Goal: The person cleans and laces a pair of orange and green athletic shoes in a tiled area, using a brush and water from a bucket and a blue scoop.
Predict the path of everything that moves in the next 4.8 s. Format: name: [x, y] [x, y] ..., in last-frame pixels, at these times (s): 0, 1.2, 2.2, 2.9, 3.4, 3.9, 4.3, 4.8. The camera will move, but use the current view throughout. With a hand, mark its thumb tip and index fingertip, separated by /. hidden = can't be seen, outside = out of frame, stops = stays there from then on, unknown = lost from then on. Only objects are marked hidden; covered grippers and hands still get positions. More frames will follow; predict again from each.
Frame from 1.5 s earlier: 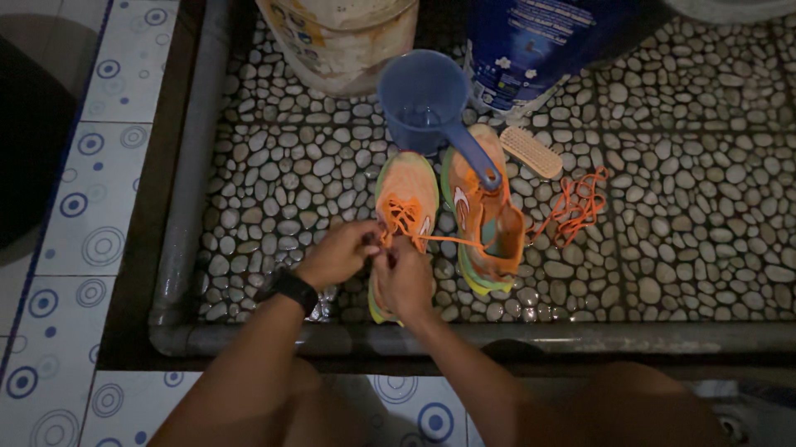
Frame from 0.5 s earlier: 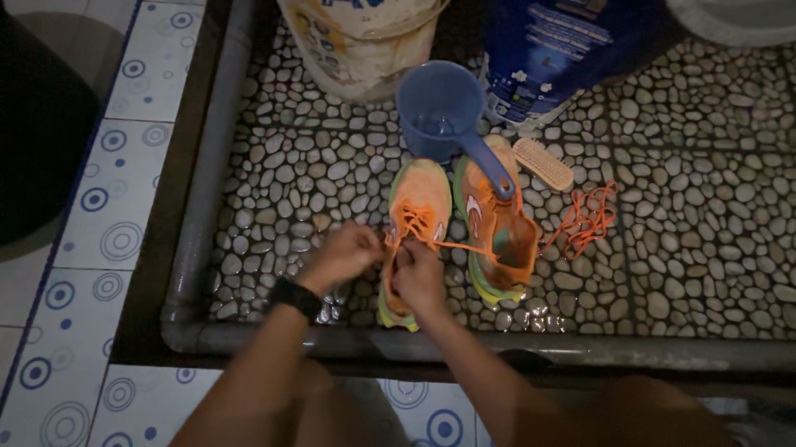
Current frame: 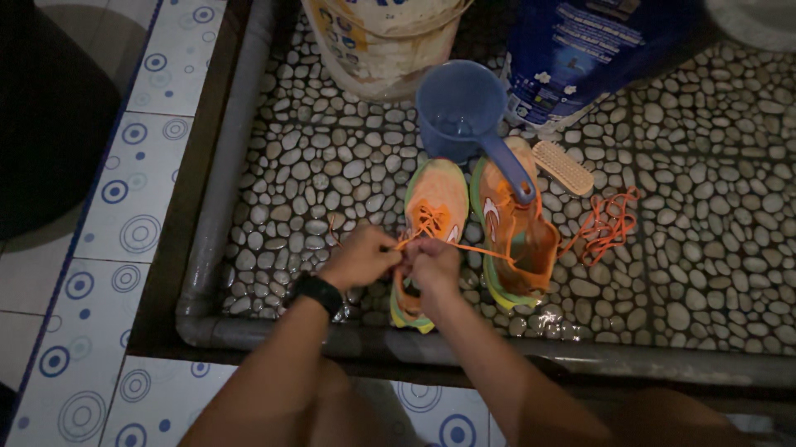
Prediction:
left hand: [397, 256]/[396, 254] [397, 252]/[384, 259] [399, 252]/[391, 256] [395, 249]/[383, 253] [399, 251]/[393, 251] [400, 249]/[391, 252] [396, 240]/[384, 249] [412, 232]/[409, 229]
right hand: [411, 250]/[405, 248] [413, 257]/[403, 245] [422, 254]/[417, 247] [412, 248]/[409, 239] [474, 217]/[480, 201] [413, 272]/[416, 265] [465, 227]/[458, 236] [484, 217]/[471, 252]

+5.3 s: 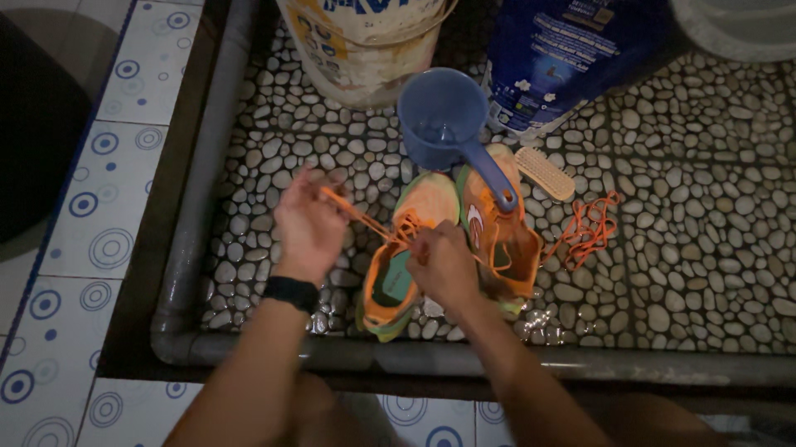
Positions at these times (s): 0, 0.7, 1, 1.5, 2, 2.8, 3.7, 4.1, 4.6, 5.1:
orange shoelace: [396, 233] [383, 237] [342, 232] [406, 237] [412, 233] [440, 232] [452, 239] [444, 259] [397, 227] [392, 235]
left hand: [307, 173]/[321, 189] [277, 208]/[279, 209] [399, 258]/[389, 251] [387, 245]/[377, 249] [373, 237]/[368, 237] [384, 234]/[374, 237] [403, 240]/[388, 235] [418, 251]/[424, 242] [292, 172]/[300, 178] [283, 218]/[255, 228]
right hand: [415, 255]/[418, 246] [441, 214]/[432, 199] [405, 251]/[409, 246] [422, 244]/[425, 244] [453, 233]/[450, 240] [524, 225]/[507, 242] [654, 182]/[628, 188] [530, 265]/[505, 245] [490, 256]/[484, 254] [428, 246]/[424, 234]

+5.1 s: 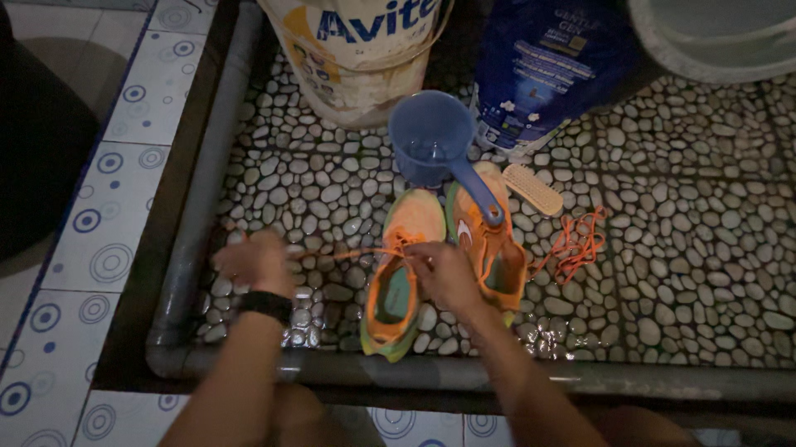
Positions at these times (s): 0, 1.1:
orange shoelace: [379, 251] [427, 241]
left hand: [273, 235]/[246, 246] [378, 265]/[382, 240]
right hand: [412, 261]/[408, 249] [577, 171]/[569, 196]

